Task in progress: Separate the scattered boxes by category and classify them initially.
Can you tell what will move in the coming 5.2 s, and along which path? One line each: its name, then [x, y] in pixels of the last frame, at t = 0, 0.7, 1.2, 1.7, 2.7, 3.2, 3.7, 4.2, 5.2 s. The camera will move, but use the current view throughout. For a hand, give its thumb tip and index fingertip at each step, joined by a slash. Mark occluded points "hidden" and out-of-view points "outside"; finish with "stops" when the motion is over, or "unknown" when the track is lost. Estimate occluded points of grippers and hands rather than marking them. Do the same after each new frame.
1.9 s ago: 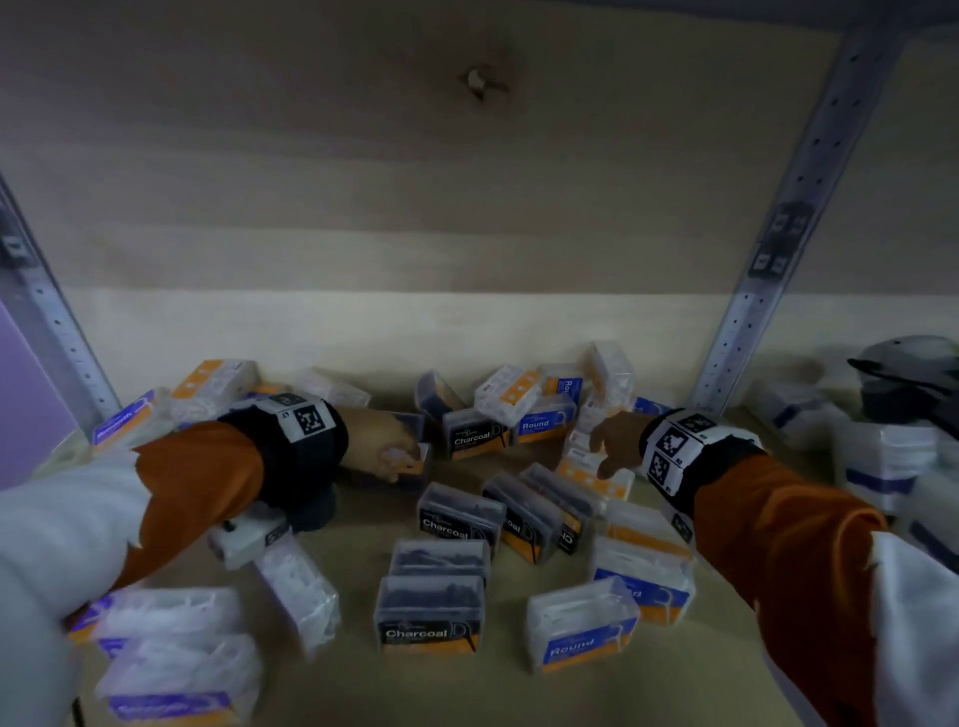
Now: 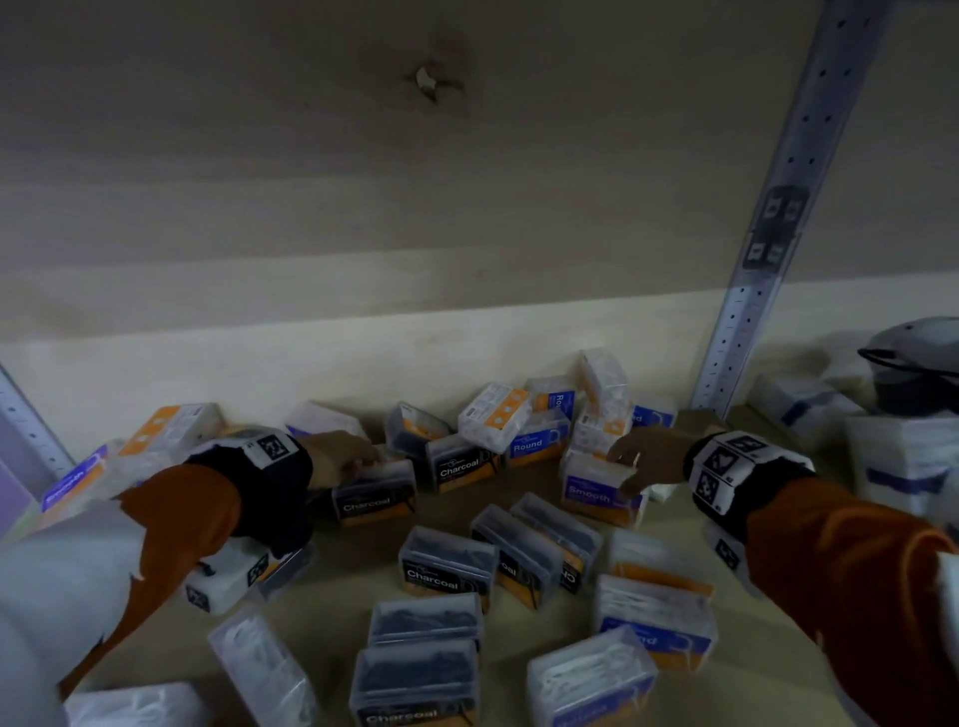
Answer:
black Charcoal floss pick box: [375, 492] [395, 521] [392, 536] stops
white Smooth floss pick box: [602, 489] [623, 469] [608, 446] [352, 505] [295, 583] [311, 604] stops
black Charcoal floss pick box: hidden hidden hidden [272, 535] [272, 535] [272, 535] [271, 542] [280, 549] [251, 527]
left hand: [363, 464]/[375, 457] [394, 518]/[401, 483] [385, 517]/[391, 490] [212, 583]/[239, 554] [206, 705]/[209, 622] [198, 683]/[224, 630] [223, 558]/[248, 539] [285, 550]/[302, 524] [250, 497]/[241, 501]
right hand: [610, 492]/[605, 456] [641, 471]/[634, 436] [625, 451]/[621, 404] [365, 500]/[379, 446] [305, 590]/[314, 558] [316, 566]/[332, 553] [480, 427]/[470, 413] [524, 433]/[495, 386] [509, 439]/[497, 386]

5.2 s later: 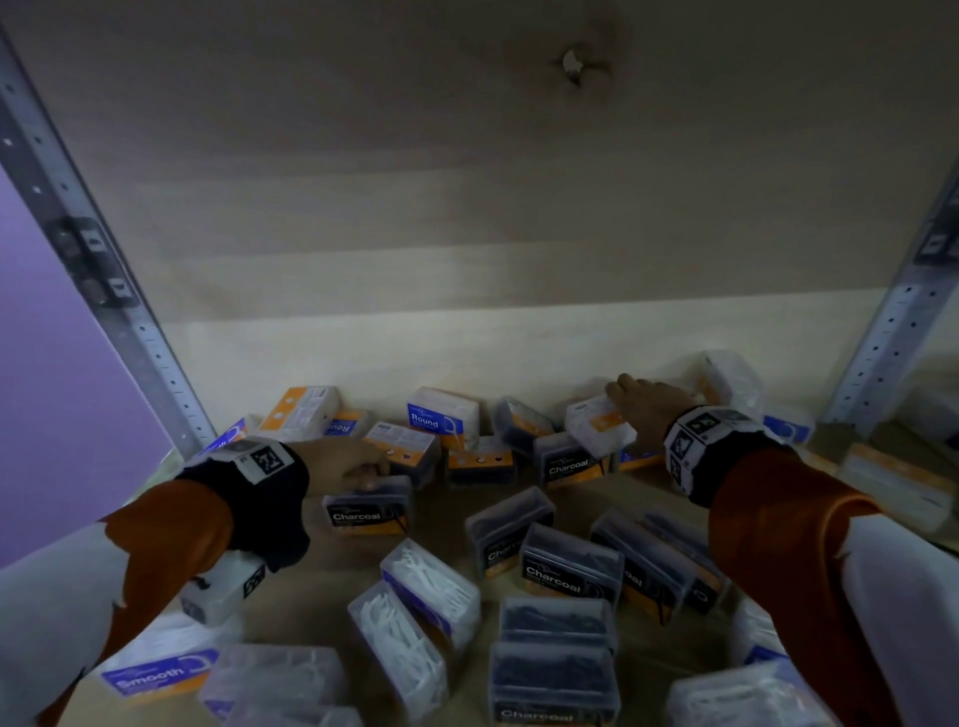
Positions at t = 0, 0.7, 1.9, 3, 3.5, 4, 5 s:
black Charcoal floss pick box: [369, 507] [347, 489] [611, 483] hidden [605, 496] stops
white Smooth floss pick box: [599, 426] [636, 397] [892, 572] [561, 609] outside outside outside
left hand: [370, 479]/[365, 482] [347, 489]/[369, 459] [612, 479]/[600, 476] [409, 577]/[429, 547] [309, 695]/[321, 608] [313, 698]/[325, 611] [313, 444]/[323, 408]
right hand: [620, 441]/[606, 386] [639, 398]/[651, 372] [922, 602]/[911, 543] [573, 639]/[563, 553] outside/[406, 691] outside/[408, 679] [568, 463]/[548, 427]

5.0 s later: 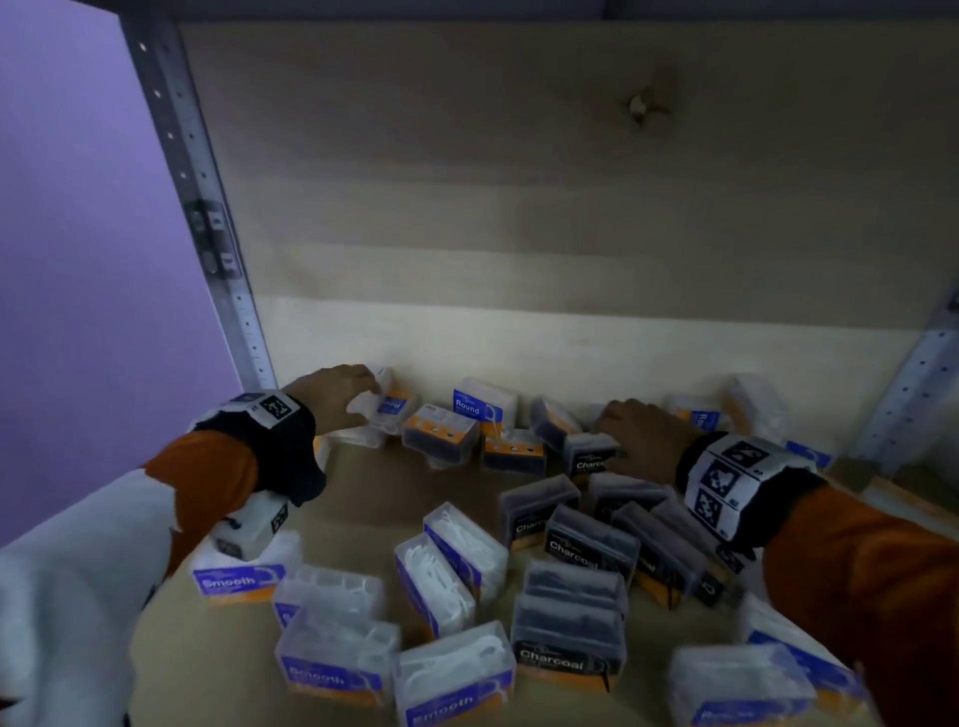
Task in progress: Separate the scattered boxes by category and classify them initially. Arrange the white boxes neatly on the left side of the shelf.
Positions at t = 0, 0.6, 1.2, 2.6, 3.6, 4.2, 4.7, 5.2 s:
white Round floss pick box: [369, 393] [369, 395] [358, 370] [410, 395] [776, 707] outside outside outside
black Charcoal floss pick box: [590, 454] [594, 455] [594, 459] [697, 491] [704, 500] stops
left hand: [373, 412]/[382, 383] [366, 424]/[375, 369] [362, 384]/[347, 353] [399, 400]/[393, 369] outside/[771, 639] outside/[776, 679] outside/[759, 673] outside/[762, 655]
right hand: [597, 455]/[581, 423] [609, 451]/[598, 430] [606, 429]/[603, 421] [707, 489]/[715, 485] [803, 638]/[772, 573] [820, 656]/[783, 581] [817, 652]/[782, 580] [817, 641]/[782, 584]

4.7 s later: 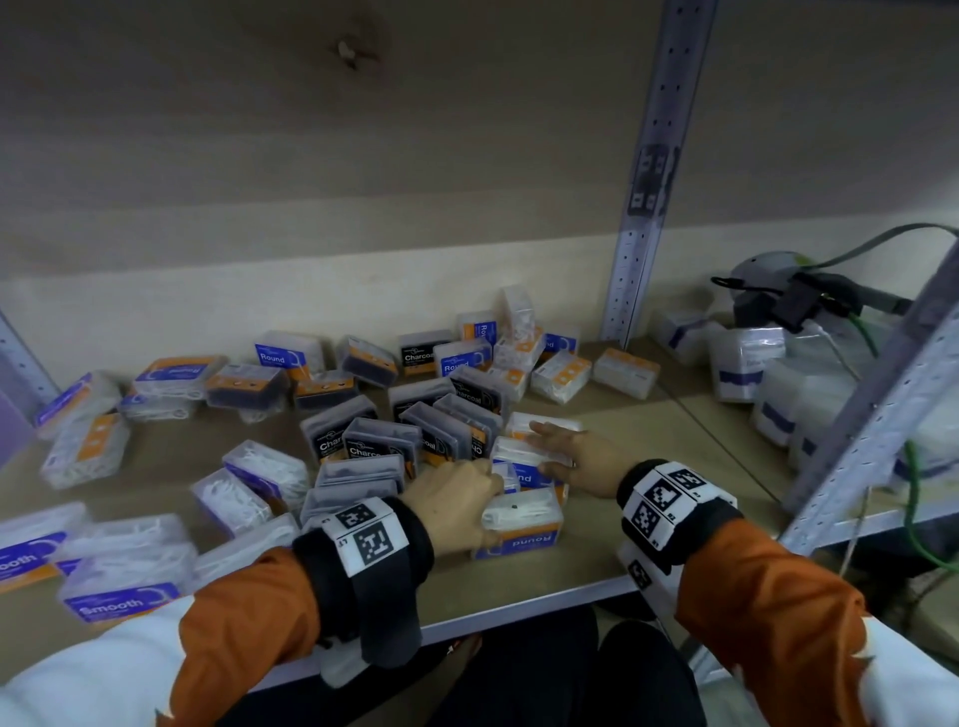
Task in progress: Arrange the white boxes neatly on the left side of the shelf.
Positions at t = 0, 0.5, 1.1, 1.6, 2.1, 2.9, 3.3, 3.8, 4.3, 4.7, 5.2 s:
white Round floss pick box: [462, 357] [462, 357] [462, 357] [452, 360] [451, 358] [454, 359] [447, 349] [450, 305] [531, 347] [566, 403] [564, 419]
black Charcoal floss pick box: [367, 360] [367, 360] hidden hidden [374, 370] [360, 369] [367, 364] [358, 341] [372, 359] [390, 376] [393, 388]
left hand: [500, 533]/[497, 490] [506, 538]/[501, 479] [408, 371]/[421, 362] unknown
right hand: [537, 466]/[523, 428] [533, 457]/[521, 430] [490, 354]/[485, 338] [470, 356]/[465, 335] [470, 330]/[464, 330] [465, 341]/[461, 330] [458, 343]/[459, 328] [459, 308]/[457, 281] [535, 354]/[534, 320] [571, 407]/[569, 375] [572, 415]/[567, 393]

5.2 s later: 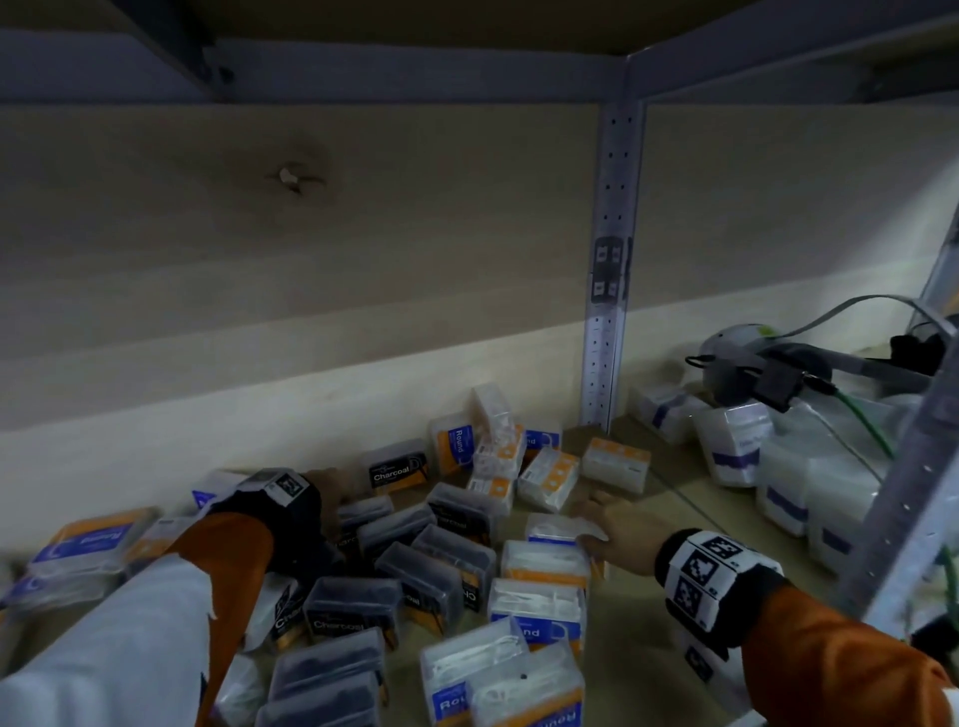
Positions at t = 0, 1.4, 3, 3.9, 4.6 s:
black Charcoal floss pick box: [396, 466] [406, 467] [397, 479] [373, 489] hidden
white Smooth floss pick box: [616, 465] [613, 476] [618, 485] [587, 447] [276, 541]
left hand: [338, 532]/[343, 498] [392, 463]/[389, 454] [386, 459]/[379, 451] [355, 484]/[372, 452] [137, 699]/[163, 633]
right hand: [572, 533]/[561, 503] [620, 506]/[619, 468] [627, 481]/[631, 460] [596, 442]/[602, 419] [282, 537]/[292, 484]

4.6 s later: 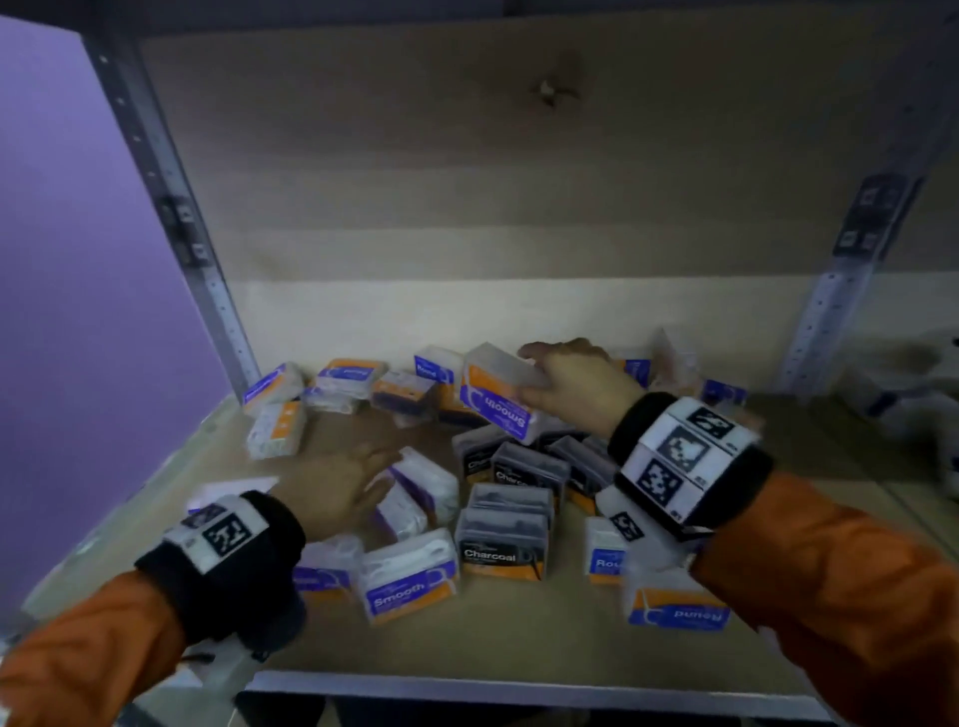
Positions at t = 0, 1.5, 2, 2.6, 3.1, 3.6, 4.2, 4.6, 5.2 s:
white Smooth floss pick box: [502, 391] [403, 446] [421, 455] stops
white Round floss pick box: [437, 367] [437, 367] [437, 367] [442, 369] [442, 369] [442, 367] [440, 366] [443, 367] [506, 345]
left hand: [396, 468]/[407, 437] [394, 535]/[394, 483] [389, 508]/[397, 487] [395, 396]/[410, 378] [387, 400]/[409, 379] [397, 387]/[407, 375] [388, 387]/[397, 378] [389, 370]/[402, 361] [392, 384]/[402, 369]
right hand: [509, 388]/[515, 354] [408, 436]/[414, 405] [437, 398]/[442, 398] [468, 396]/[463, 355] [464, 387]/[460, 364] [468, 388]/[467, 387] [456, 379]/[455, 364] [454, 381]/[461, 355] [513, 347]/[524, 329]

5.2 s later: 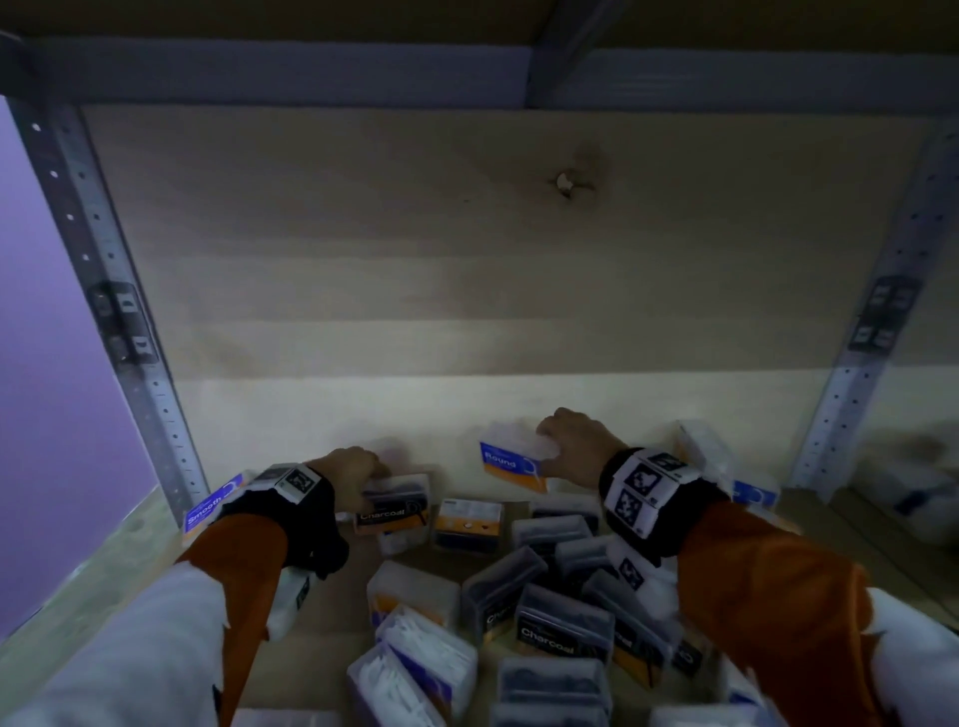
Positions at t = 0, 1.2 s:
black Charcoal floss pick box: [393, 505] [478, 534]
white Round floss pick box: [518, 456] [664, 496]
left hand: [378, 502]/[388, 479] [440, 564]/[452, 527]
right hand: [529, 460]/[536, 433] [692, 507]/[684, 457]

